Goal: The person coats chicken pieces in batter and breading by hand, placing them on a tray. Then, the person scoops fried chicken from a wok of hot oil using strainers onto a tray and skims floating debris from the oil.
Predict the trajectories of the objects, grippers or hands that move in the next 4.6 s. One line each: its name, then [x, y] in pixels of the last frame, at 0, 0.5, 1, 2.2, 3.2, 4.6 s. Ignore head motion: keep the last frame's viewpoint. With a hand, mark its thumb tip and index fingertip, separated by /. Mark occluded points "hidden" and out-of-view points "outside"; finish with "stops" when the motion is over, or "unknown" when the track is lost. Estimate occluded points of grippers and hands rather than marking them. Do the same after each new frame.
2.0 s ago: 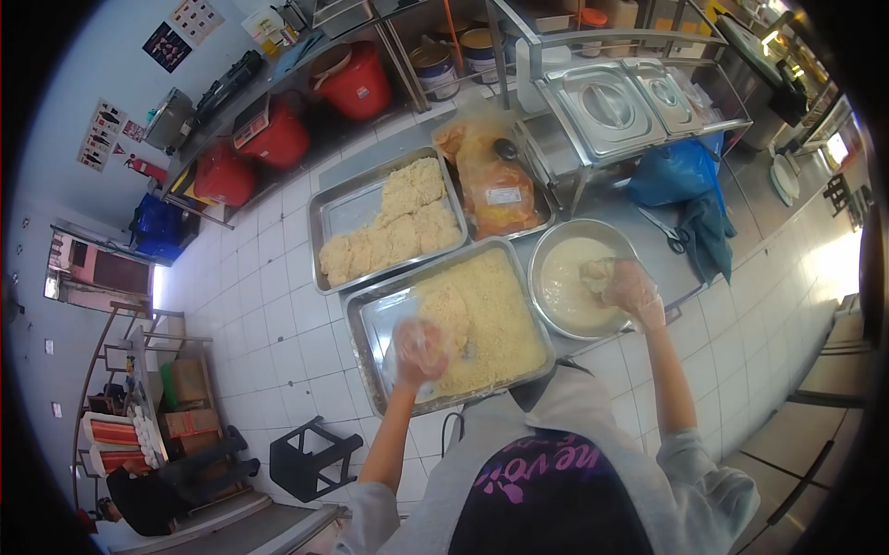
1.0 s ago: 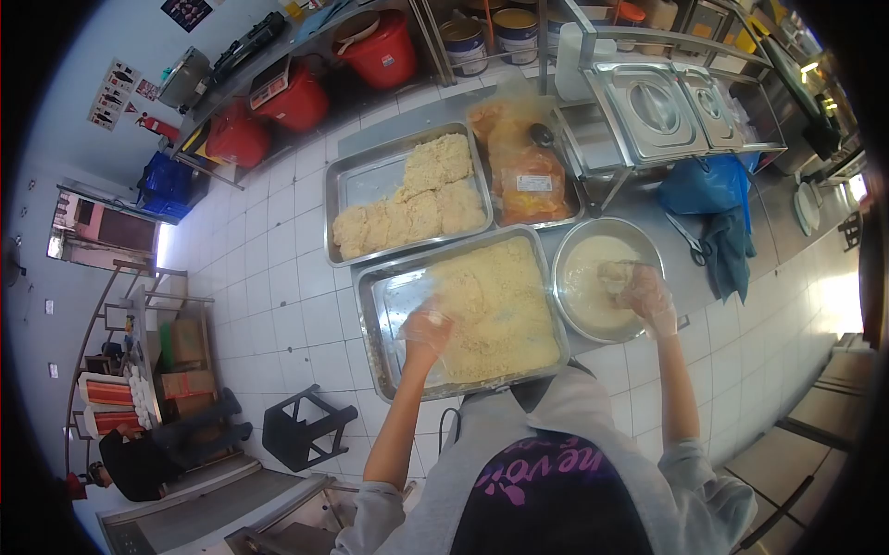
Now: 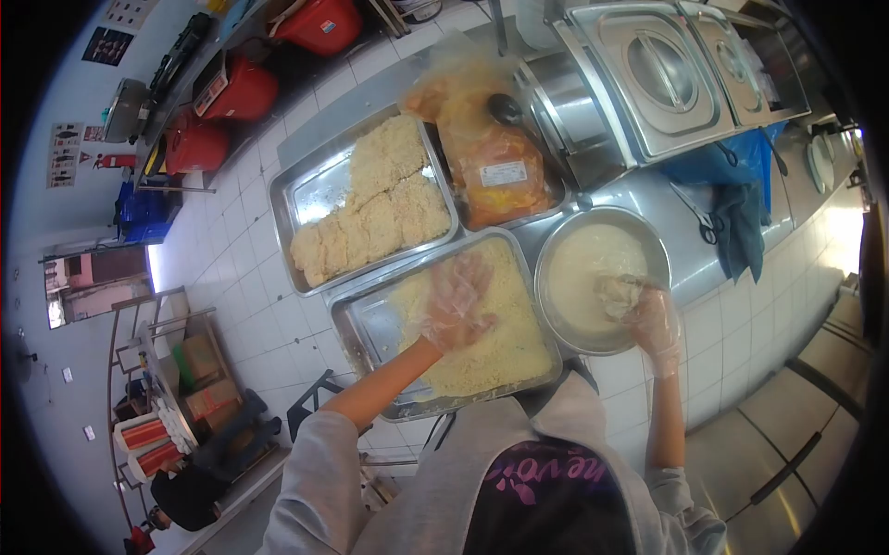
coated chicken piece: [456, 291] [434, 304] [436, 305] [437, 301] [427, 348] [329, 173]
left hand: [496, 313]/[488, 262] [466, 309]/[446, 271] [458, 301]/[457, 267] [464, 298]/[452, 275] [440, 360]/[432, 337] [332, 171]/[318, 165]
right hand: [618, 308]/[626, 286] [608, 304]/[621, 274] [618, 309]/[625, 273] [611, 295]/[633, 284] [635, 325]/[643, 309] [626, 311]/[637, 296]

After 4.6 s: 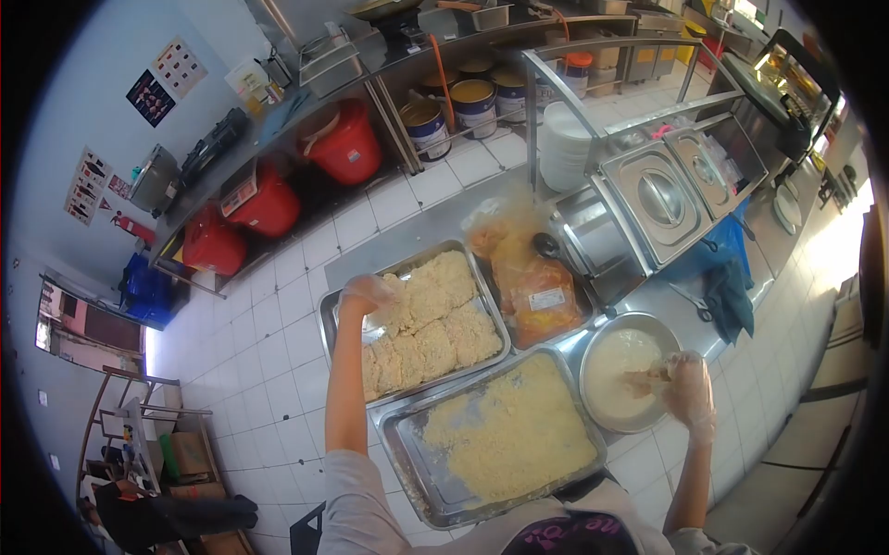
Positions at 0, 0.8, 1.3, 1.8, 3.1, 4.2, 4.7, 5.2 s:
coated chicken piece: [646, 380] [661, 381] [661, 391] [669, 394] [530, 441] stops
steel tray of breadcrumbs: [490, 437] [490, 437] [492, 443] [479, 461] [491, 431] stops
left hand: [395, 295]/[378, 288] [409, 359]/[400, 330] [401, 467]/[383, 464] [379, 471]/[363, 469] [526, 462]/[496, 422] [531, 447]/[494, 416] [479, 444]/[447, 413] [574, 443]/[555, 418]
right hand: [659, 378]/[665, 364] [677, 379]/[678, 360] [665, 381]/[666, 361] [670, 373]/[670, 365] [614, 371]/[616, 360] [630, 359]/[625, 350] [640, 366]/[643, 341] [644, 370]/[645, 346]

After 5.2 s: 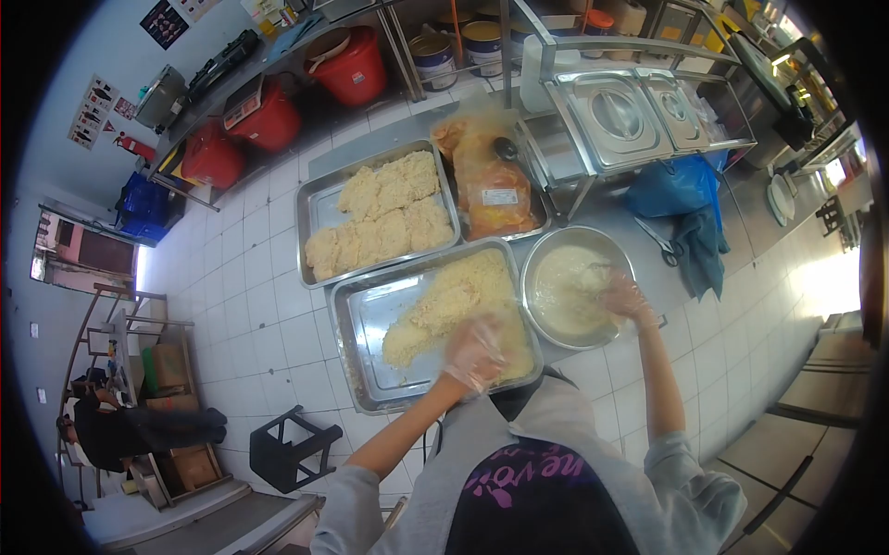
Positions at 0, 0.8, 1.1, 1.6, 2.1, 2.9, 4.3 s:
coated chicken piece: [451, 301] [454, 296] [463, 287] [470, 276] [448, 304] [435, 332] [459, 313]
left hand: [508, 342]/[493, 314] [469, 305]/[458, 282] [483, 300]/[472, 266] [488, 299]/[486, 253] [466, 305]/[454, 279] [524, 344]/[517, 314] [499, 329]/[499, 286]
right hand: [594, 290]/[599, 268] [583, 294]/[589, 270] [577, 295]/[582, 273] [589, 294]/[587, 277] [581, 301]/[589, 278] [582, 308]/[587, 282] [594, 307]/[587, 284]

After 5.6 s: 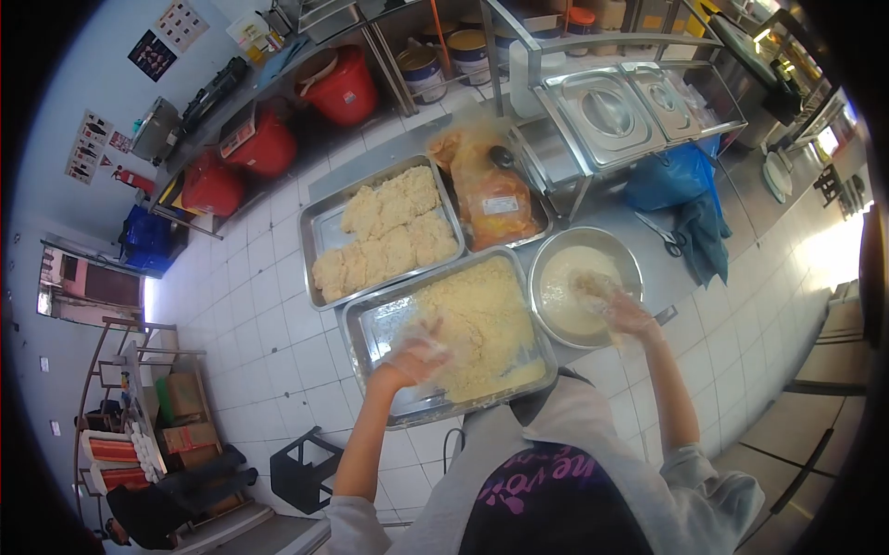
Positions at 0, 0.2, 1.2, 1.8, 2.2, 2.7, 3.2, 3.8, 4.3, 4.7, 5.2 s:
left hand: [447, 354]/[437, 321] [431, 350]/[424, 327] [605, 349]/[588, 323] [610, 294]/[594, 285] [577, 259]/[583, 264] [419, 354]/[487, 360] [223, 421]/[222, 416] [207, 348]/[199, 340] [222, 196]/[227, 185] [300, 90]/[306, 87] [366, 9]/[373, 12]
right hand: [587, 299]/[589, 276] [584, 300]/[589, 271] [577, 279]/[587, 244] [585, 270]/[580, 257] [590, 282]/[580, 266] [437, 442]/[450, 399] [249, 411]/[260, 417] [181, 293]/[176, 312] [253, 193]/[255, 192] [371, 108]/[374, 107] outside

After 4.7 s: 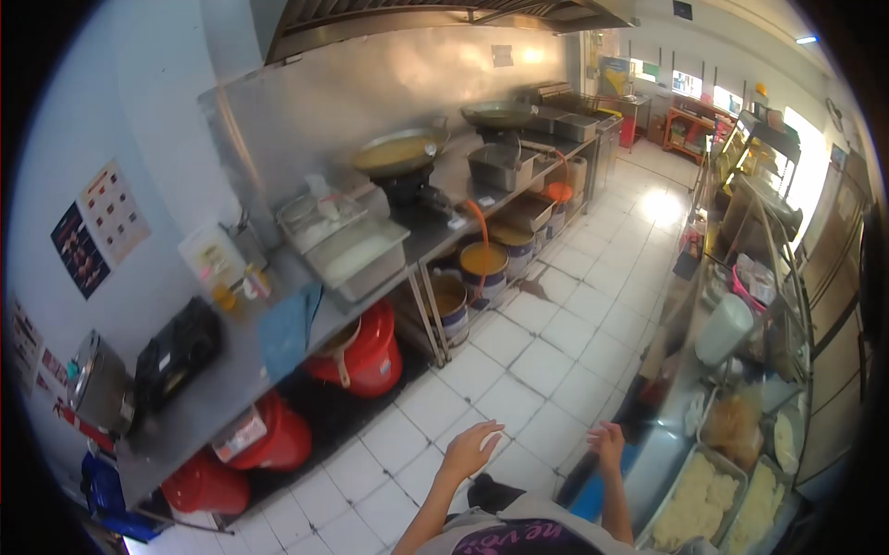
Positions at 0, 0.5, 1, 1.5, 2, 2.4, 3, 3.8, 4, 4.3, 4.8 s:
large wire strainer with wooden handle: [508, 155] [508, 155] [508, 155] [508, 155] [501, 154] [514, 137] [473, 130] [490, 134] [488, 127] [485, 114] [406, 119]
small mesh strainer: hidden hidden [488, 137] [490, 153] [490, 162] [490, 136] [520, 132] [491, 172] stops
left hand: [495, 434]/[499, 424] [439, 248]/[445, 252] [463, 209]/[463, 221] [468, 209]/[462, 215] [521, 162]/[526, 169] [530, 163]/[530, 169] [511, 162]/[505, 166] [526, 154]/[525, 158] [528, 156]/[523, 158] [441, 141]/[437, 137] [430, 140]/[428, 137]
right hand: [604, 424]/[599, 419] [552, 214]/[547, 214] [539, 142]/[536, 143] [506, 163]/[504, 158] [506, 170]/[504, 167] [517, 136]/[516, 135] [546, 133]/[546, 132] [519, 147]/[517, 152] [515, 144]/[511, 148] [514, 129]/[510, 132] [466, 120]/[466, 118]

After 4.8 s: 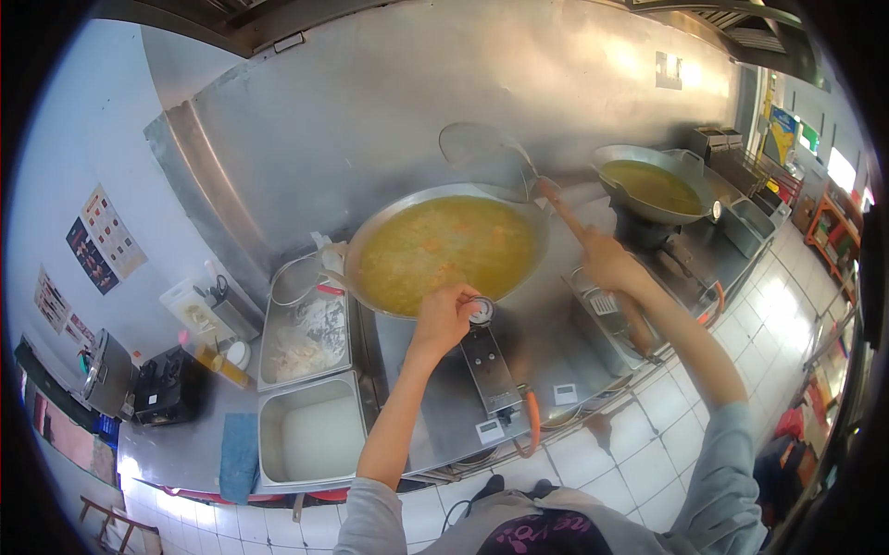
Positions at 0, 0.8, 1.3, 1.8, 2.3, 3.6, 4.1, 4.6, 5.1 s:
large wire strainer with wooden handle: [489, 162] [467, 264] [442, 268] [447, 265] [459, 250] [532, 214] [540, 225] [555, 211] [534, 212]
dial probe thermometer: [478, 309] [347, 300] [340, 296] [456, 387] [612, 400] [703, 240] [696, 214] [686, 211] [696, 207]
left hand: [474, 303]/[471, 293] [340, 294]/[343, 277] [334, 292]/[338, 277] [445, 385]/[439, 368] [603, 408]/[599, 395] [697, 243]/[696, 230] [689, 212]/[692, 206] [680, 206]/[682, 201] [691, 230]/[691, 211]
right hand: [587, 250]/[590, 239] [577, 225]/[575, 240] [555, 242]/[557, 218] [567, 207]/[566, 198] [562, 138]/[544, 130] [538, 154]/[523, 135] [546, 164]/[532, 144] [551, 187]/[541, 160] [597, 187]/[594, 176]

